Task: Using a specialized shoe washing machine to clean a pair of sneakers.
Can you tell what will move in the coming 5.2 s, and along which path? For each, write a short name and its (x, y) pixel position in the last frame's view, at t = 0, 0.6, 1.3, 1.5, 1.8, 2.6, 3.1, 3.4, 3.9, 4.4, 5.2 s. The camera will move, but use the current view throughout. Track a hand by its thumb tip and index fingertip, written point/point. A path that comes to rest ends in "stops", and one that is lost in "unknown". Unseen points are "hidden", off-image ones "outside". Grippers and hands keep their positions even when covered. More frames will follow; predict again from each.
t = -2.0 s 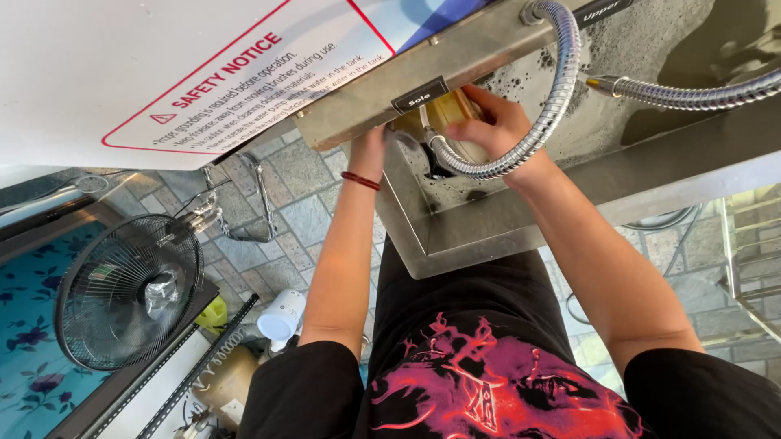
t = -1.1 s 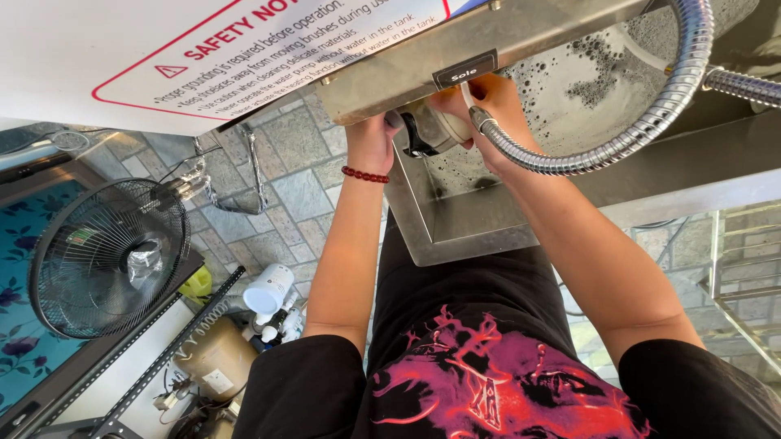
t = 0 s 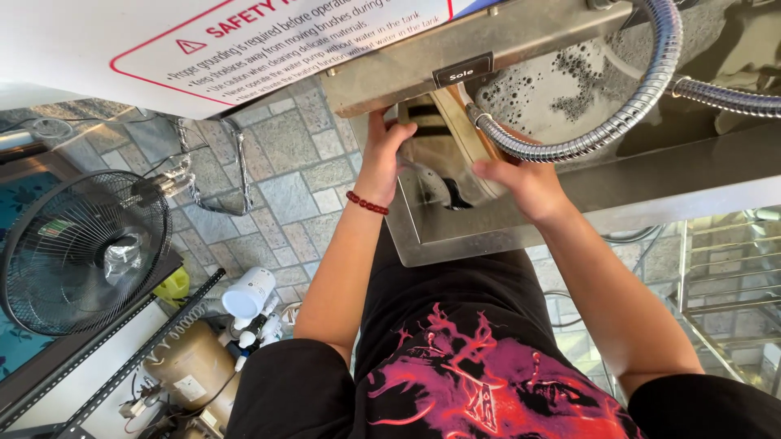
beige sneaker with black stripes: (447, 146) (447, 139) (439, 122) (445, 119) (449, 151) (455, 155) (456, 156) (454, 161) (456, 156) (445, 146) (444, 143)
left hand: (412, 123)/(394, 92) (381, 75)/(401, 70) (381, 79)/(387, 66) (397, 86)/(406, 81) (455, 126)/(451, 93) (440, 95)/(434, 77) (439, 91)/(441, 80) (432, 98)/(427, 77) (398, 76)/(423, 75) (388, 81)/(406, 75) (381, 65)/(394, 66)
right hand: (479, 168)/(476, 127) (455, 204)/(486, 137) (453, 170)/(483, 108) (451, 170)/(463, 105) (469, 166)/(450, 146) (480, 118)/(445, 120) (482, 120)/(445, 120) (484, 122)/(445, 119) (477, 123)/(438, 140) (494, 142)/(475, 130) (496, 126)/(468, 120)

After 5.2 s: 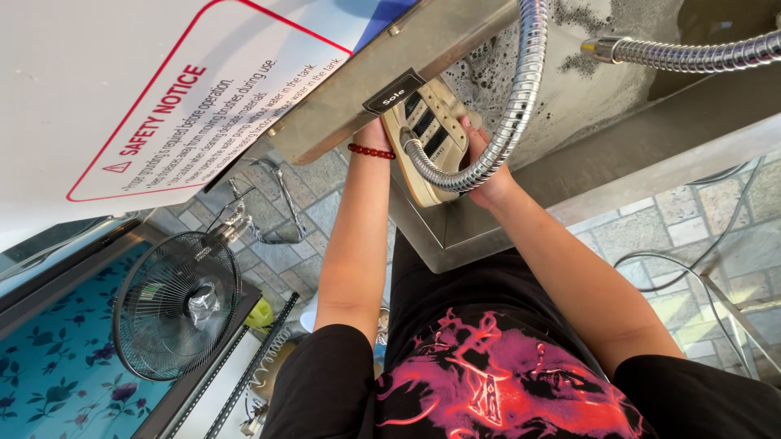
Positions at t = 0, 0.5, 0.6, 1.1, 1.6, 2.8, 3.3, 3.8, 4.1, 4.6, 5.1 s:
beige sneaker with black stripes: (432, 141) (432, 142) (434, 141) (418, 144) (417, 178) (464, 136) (492, 107) (484, 102) (480, 98) (465, 97) (448, 101)
left hand: (361, 78)/(375, 75) (356, 94)/(375, 84) (366, 96)/(382, 87) (385, 126)/(391, 83) (360, 188)/(366, 101) (392, 81)/(395, 64) (409, 69)/(417, 86) (399, 80)/(406, 92) (409, 69)/(412, 82) (396, 59)/(401, 54) (383, 68)/(384, 55)
right hand: (469, 118)/(446, 115) (485, 117)/(467, 105) (481, 117)/(465, 111) (457, 152)/(444, 151) (493, 161)/(490, 150) (426, 115)/(440, 81) (521, 65)/(501, 80) (516, 50)/(505, 73) (517, 55)/(511, 74) (506, 64)/(499, 74) (488, 79)/(476, 88)

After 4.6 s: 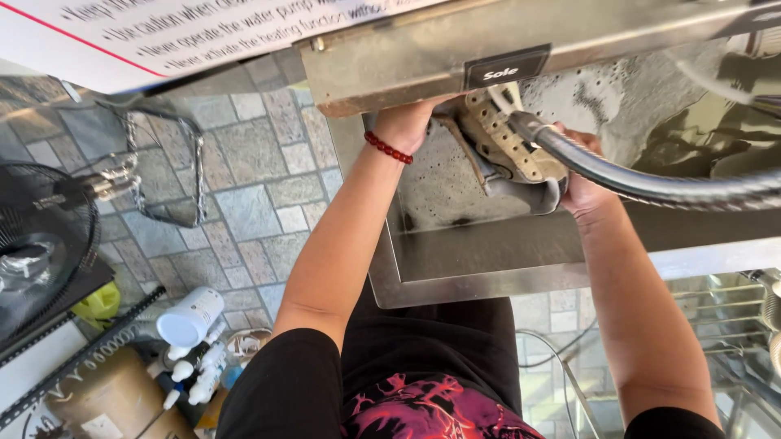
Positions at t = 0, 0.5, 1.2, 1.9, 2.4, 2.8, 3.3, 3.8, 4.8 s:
beige sneaker with black stripes: (510, 149) (497, 148) (487, 155) (497, 136) (465, 137) (464, 133) (459, 135) (429, 147) (478, 157)
left hand: (455, 84)/(454, 80) (448, 89)/(443, 75) (420, 110)/(409, 78) (425, 109)/(412, 84) (366, 95)/(382, 82) (365, 78)/(386, 65) (365, 63)/(390, 47) (363, 62)/(397, 42) (382, 75)/(391, 64)
right hand: (561, 131)/(546, 137) (546, 140)/(524, 144) (528, 129)/(522, 136) (551, 109)/(546, 106) (522, 117)/(526, 117) (519, 135)/(530, 114) (484, 155)/(505, 123) (425, 148)/(459, 122) (543, 179)/(526, 168)

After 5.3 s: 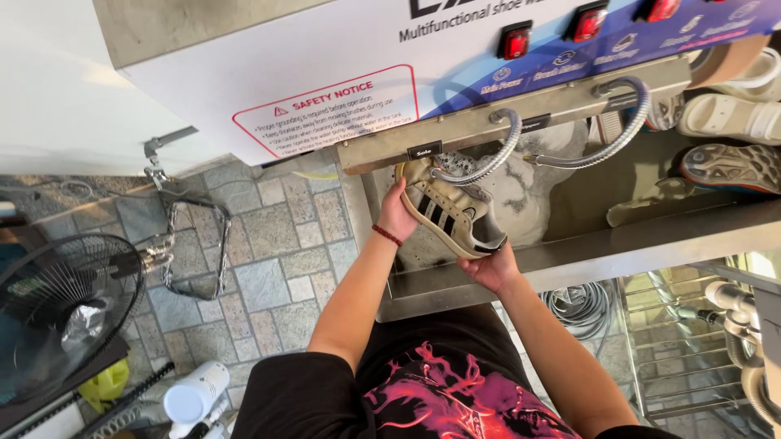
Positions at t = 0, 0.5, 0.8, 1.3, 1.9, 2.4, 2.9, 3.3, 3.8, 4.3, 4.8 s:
beige sneaker with black stripes: (449, 212) (438, 220) (442, 217) (451, 193) (462, 200) (440, 206) (415, 211) (413, 200) (419, 197) (441, 184) (466, 185)
left hand: (400, 177)/(417, 172) (409, 181)/(418, 181) (406, 175)/(425, 177) (419, 230)/(414, 218) (417, 232)/(413, 218) (447, 202)/(433, 196) (424, 201)/(401, 206) (424, 197)/(414, 211) (427, 191)/(425, 196) (443, 198)/(426, 181) (447, 224)/(442, 180)
right hand: (490, 226)/(464, 231) (468, 257)/(477, 219) (462, 238)/(470, 231) (450, 215)/(456, 212) (468, 187)/(470, 193) (449, 208)/(449, 208) (516, 228)/(530, 219) (513, 218)/(523, 220) (513, 213)/(520, 220) (518, 212)/(529, 222) (517, 218)/(524, 227)

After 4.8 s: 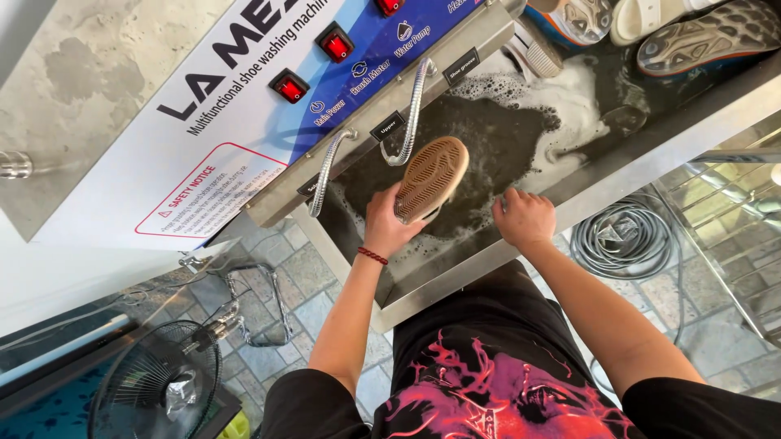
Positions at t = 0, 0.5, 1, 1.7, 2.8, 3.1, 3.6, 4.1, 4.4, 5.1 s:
beige sneaker with black stripes: (430, 180) (399, 208) (384, 227) (409, 234) (423, 214) (428, 212) (428, 215) (421, 220) (418, 220) (425, 220)
left hand: (421, 223)/(403, 182) (391, 233)/(384, 203) (379, 251)/(381, 222) (378, 218)/(398, 208) (392, 181)/(401, 180) (391, 176)/(401, 180) (381, 173)/(398, 168) (384, 179)/(401, 176) (392, 177)/(402, 176) (399, 173)/(408, 175)
right hand: (498, 199)/(509, 205) (475, 204)/(480, 199) (420, 220)/(407, 229) (427, 215)/(405, 218) (401, 251)/(410, 231) (403, 242)/(406, 222) (409, 239)/(412, 227) (408, 230)/(411, 230) (404, 221)/(402, 209) (412, 199)/(407, 192)

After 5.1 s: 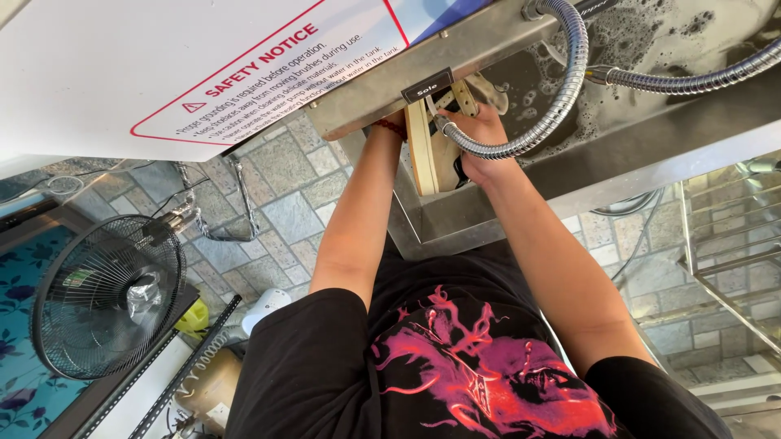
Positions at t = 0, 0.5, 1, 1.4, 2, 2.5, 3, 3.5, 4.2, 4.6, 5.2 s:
beige sneaker with black stripes: (439, 137) (435, 132) (447, 133) (458, 138) (448, 128) (443, 133) (447, 141) (442, 146) stops
left hand: (401, 68)/(409, 71) (407, 64)/(415, 70) (413, 67)/(421, 73) (432, 81)/(436, 89) (426, 75)/(431, 83) (423, 74)/(430, 79) (422, 79)/(433, 81) (416, 97)/(432, 82) (403, 87)/(412, 73) (401, 93)/(411, 81) (402, 105)/(417, 72)
right hand: (445, 114)/(437, 103) (449, 86)/(443, 77) (465, 85)/(458, 76) (472, 94)/(461, 89) (467, 76)/(463, 65) (460, 98)/(449, 81) (457, 130)/(450, 112) (448, 163)/(440, 137) (437, 153)/(431, 135) (437, 154)/(434, 131) (428, 171)/(422, 164)

